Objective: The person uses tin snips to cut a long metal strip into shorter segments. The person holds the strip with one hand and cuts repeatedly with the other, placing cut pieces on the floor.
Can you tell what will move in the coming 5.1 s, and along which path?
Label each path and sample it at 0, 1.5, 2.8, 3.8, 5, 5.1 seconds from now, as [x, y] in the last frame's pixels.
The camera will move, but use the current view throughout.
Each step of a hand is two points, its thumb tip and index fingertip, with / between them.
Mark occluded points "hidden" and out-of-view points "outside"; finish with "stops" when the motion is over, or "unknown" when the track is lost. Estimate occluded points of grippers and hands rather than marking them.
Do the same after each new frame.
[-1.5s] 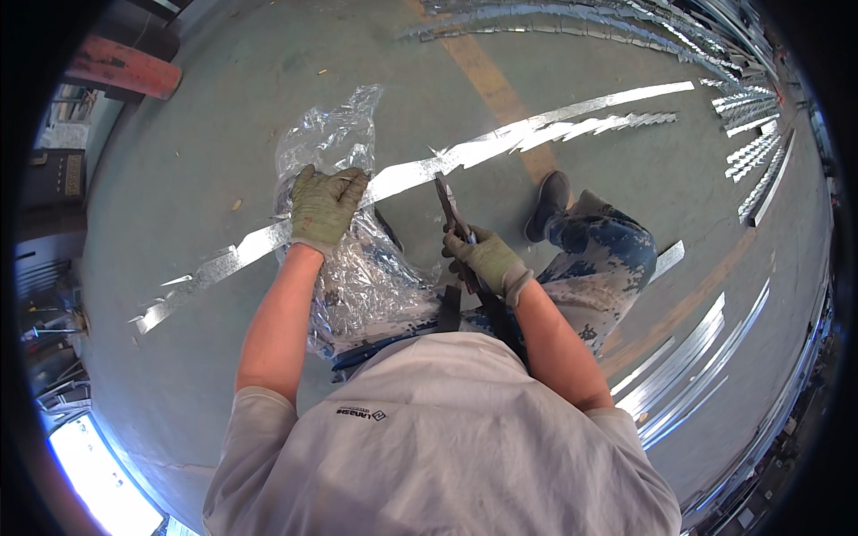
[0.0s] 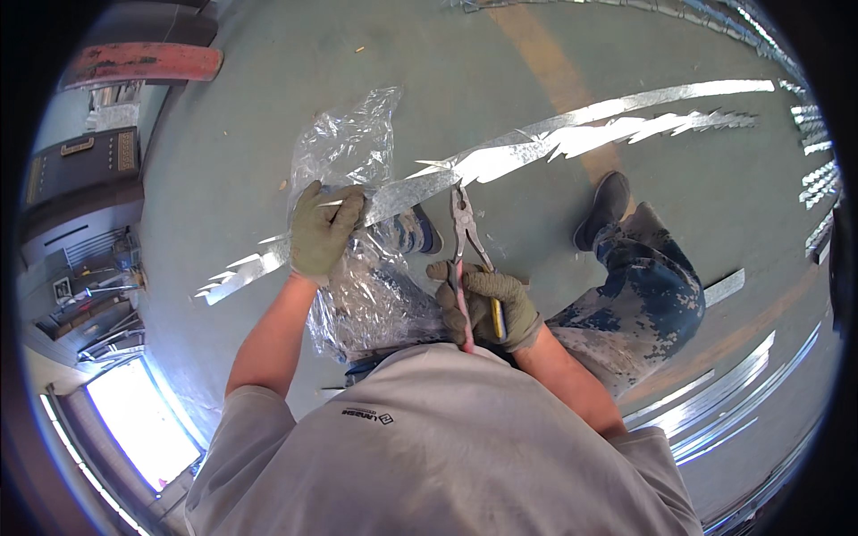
long barbed metal strip: [463, 170] [436, 177] [491, 153] [476, 172] [448, 184] [449, 186]
pliers with pink and yellow handles: [471, 257] [450, 254] [425, 267] [437, 289] [497, 249] [496, 249]
left hand: [360, 198]/[362, 197] [395, 183]/[395, 171] [380, 178]/[379, 170] [376, 207]/[347, 159] [385, 203]/[372, 184] [386, 204]/[374, 187]
right hand: [471, 272]/[433, 268] [434, 272]/[442, 268] [408, 275]/[399, 280] [430, 293]/[418, 287] [490, 255]/[471, 246] [489, 256]/[473, 247]

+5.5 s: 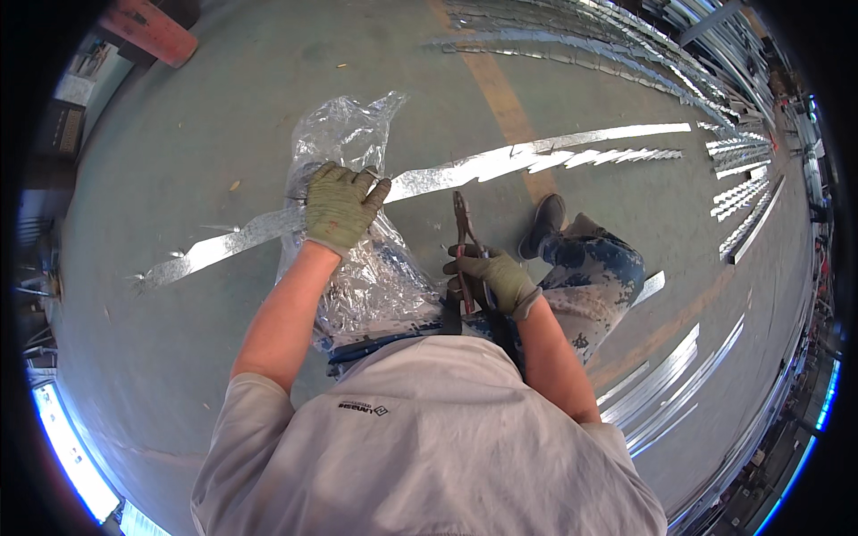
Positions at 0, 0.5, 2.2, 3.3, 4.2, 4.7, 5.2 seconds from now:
long barbed metal strip: [449, 176] [455, 176] [468, 169] [465, 168] [442, 175] [459, 171] [445, 172]
pliers with pink and yellow handles: [469, 247] [469, 243] [465, 238] [482, 233] [494, 225] [492, 254] [470, 246]
left hand: [385, 186]/[372, 172] [383, 188]/[371, 175] [377, 186]/[372, 176] [375, 197]/[368, 169] [337, 191]/[318, 169] [339, 176]/[329, 164] [339, 175]/[330, 166]
right hand: [460, 257]/[452, 252] [456, 260]/[457, 255] [455, 253]/[450, 248] [486, 234]/[451, 226] [494, 226]/[464, 216] [472, 267]/[472, 252] [460, 258]/[460, 262]

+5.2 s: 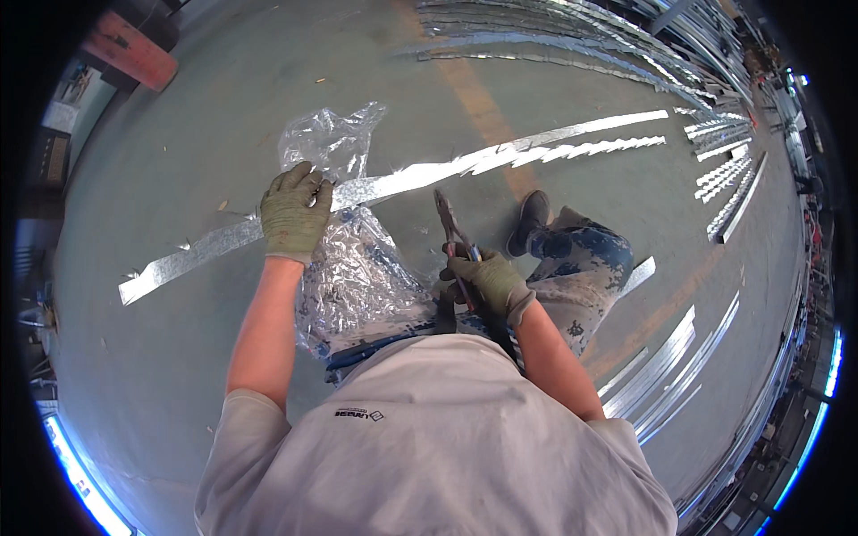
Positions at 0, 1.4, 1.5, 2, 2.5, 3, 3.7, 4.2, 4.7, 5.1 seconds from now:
pliers with pink and yellow handles: [457, 244] [437, 241] [437, 242] [434, 244] [438, 244] [436, 240] [433, 244] [425, 244] stops
left hand: [324, 185]/[315, 177] [321, 188]/[313, 182] [320, 188]/[313, 181] [314, 197]/[310, 188] [308, 199]/[305, 189] [307, 199]/[303, 195] [326, 187]/[319, 181] stops
right hand: [448, 255]/[449, 260] [427, 257]/[425, 252] [428, 258]/[426, 254] [427, 267]/[420, 258] [437, 265]/[424, 252] [442, 259]/[412, 251] [427, 264]/[425, 256] [418, 263]/[418, 255] [413, 262]/[413, 257] [412, 262]/[411, 266]

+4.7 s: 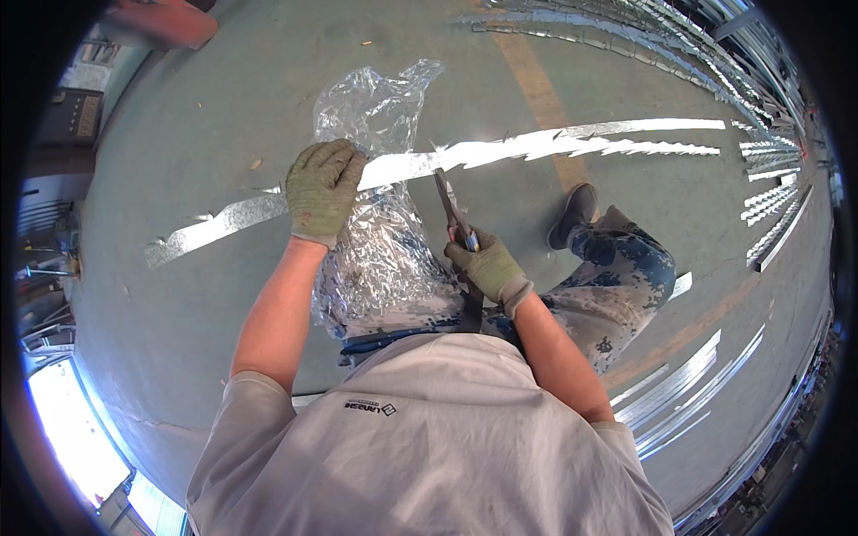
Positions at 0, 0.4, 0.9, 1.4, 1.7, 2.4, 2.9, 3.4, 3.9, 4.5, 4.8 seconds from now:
long barbed metal strip: [459, 157] [466, 155] [471, 157] [501, 148] [509, 146] [545, 143] [494, 152] [486, 154] [483, 154] [479, 161] [472, 157]
pliers with pink and yellow handles: [459, 229] [458, 229] [459, 230] [456, 235] [468, 234] [531, 211] [504, 234] [481, 228] [478, 227] [471, 236] [477, 229]
left hand: [358, 161]/[350, 154] [358, 162]/[351, 155] [346, 165]/[343, 159] [345, 163]/[339, 162] [349, 161]/[345, 155] [426, 175]/[420, 142] [418, 176]/[425, 144] [421, 178]/[427, 144] [419, 178]/[426, 145] [403, 188]/[409, 154] [423, 185]/[428, 153]
right hand: [446, 247]/[447, 241] [445, 248]/[444, 251] [458, 247]/[437, 251] [453, 249]/[422, 247] [469, 246]/[440, 245] [536, 213]/[500, 209] [495, 249]/[482, 243] [469, 250]/[473, 249] [465, 248]/[467, 246] [472, 251]/[445, 248] [475, 245]/[451, 240]

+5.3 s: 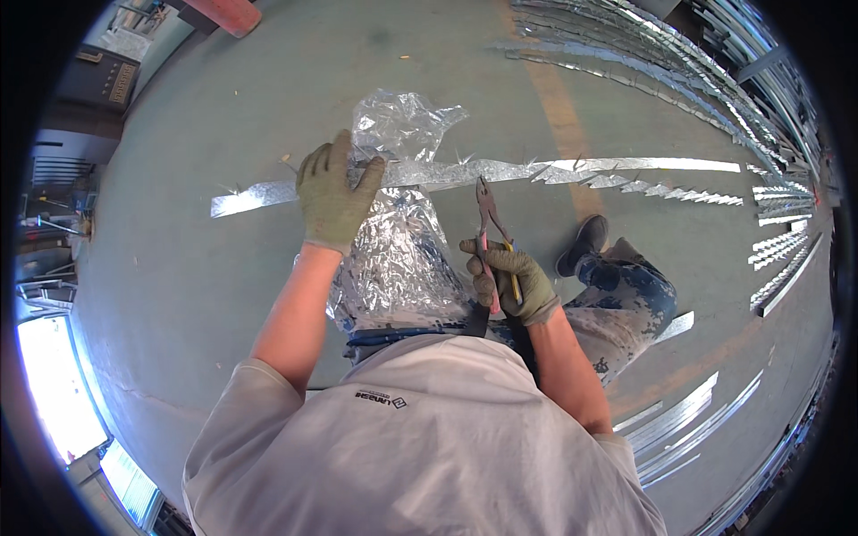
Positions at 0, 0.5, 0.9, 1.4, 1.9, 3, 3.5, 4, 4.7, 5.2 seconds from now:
long barbed metal strip: [492, 170] [490, 174] [485, 174] [485, 174] [491, 175] [514, 171] [529, 174] [559, 178] [540, 176] [531, 176]
pliers with pink and yellow handles: [493, 239] [487, 241] [482, 249] [476, 240] [472, 243] [477, 242] [474, 258] [500, 253] [522, 238] [486, 244]
left hand: [373, 162]/[341, 133] [386, 156]/[375, 141] [386, 154]/[377, 141] [388, 155]/[379, 143] [385, 154]/[377, 143] [380, 155]/[374, 146] [370, 158]/[365, 148] [398, 154]/[395, 146] [425, 188]/[434, 160] [432, 189]/[440, 162]
right hand: [492, 252]/[467, 246] [481, 256]/[464, 250] [472, 265]/[468, 261] [463, 263]/[465, 258] [456, 258]/[460, 268] [485, 241]/[447, 249] [479, 244]/[448, 247] [504, 243]/[479, 243] [522, 242]/[494, 234] [472, 263]/[475, 264]

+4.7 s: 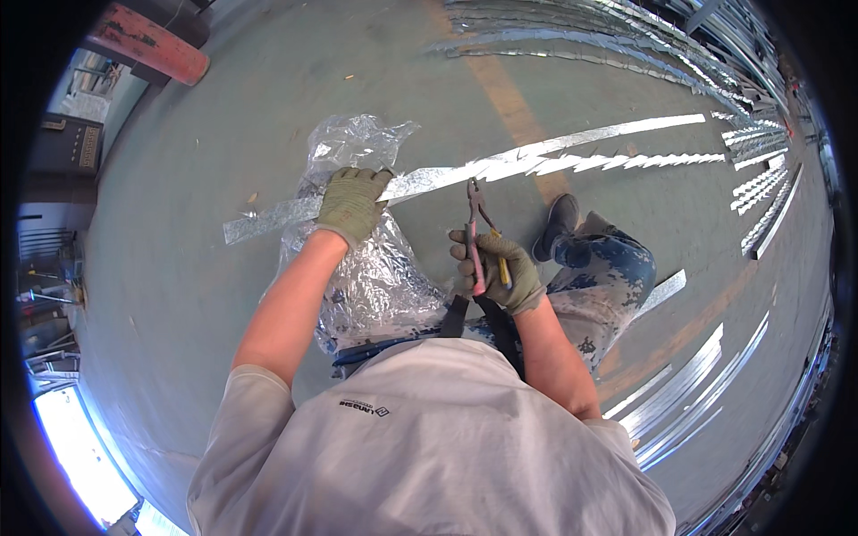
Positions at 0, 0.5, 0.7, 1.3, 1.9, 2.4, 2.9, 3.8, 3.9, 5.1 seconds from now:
long barbed metal strip: [492, 169] [483, 171] [481, 171] [479, 172] [478, 177] [478, 180] [483, 176] [483, 175] [483, 175] [467, 176]
pliers with pink and yellow handles: [483, 234] [451, 247] [446, 245] [440, 248] stops
left hand: [382, 204]/[386, 175] [389, 203]/[392, 175] [388, 204]/[392, 176] [389, 206]/[392, 176] [382, 211]/[386, 179] [376, 210]/[381, 180] [378, 212]/[380, 182] [390, 209]/[392, 175] [390, 209]/[392, 175] [303, 184]/[326, 179]
right hand: [484, 238]/[455, 235] [440, 268]/[445, 268] [436, 268]/[441, 268] [427, 261]/[434, 266] [422, 267]/[426, 272] [428, 274]/[427, 277] [432, 271]/[400, 269] [424, 277]/[430, 274] [424, 276]/[430, 274] [424, 272]/[426, 268]

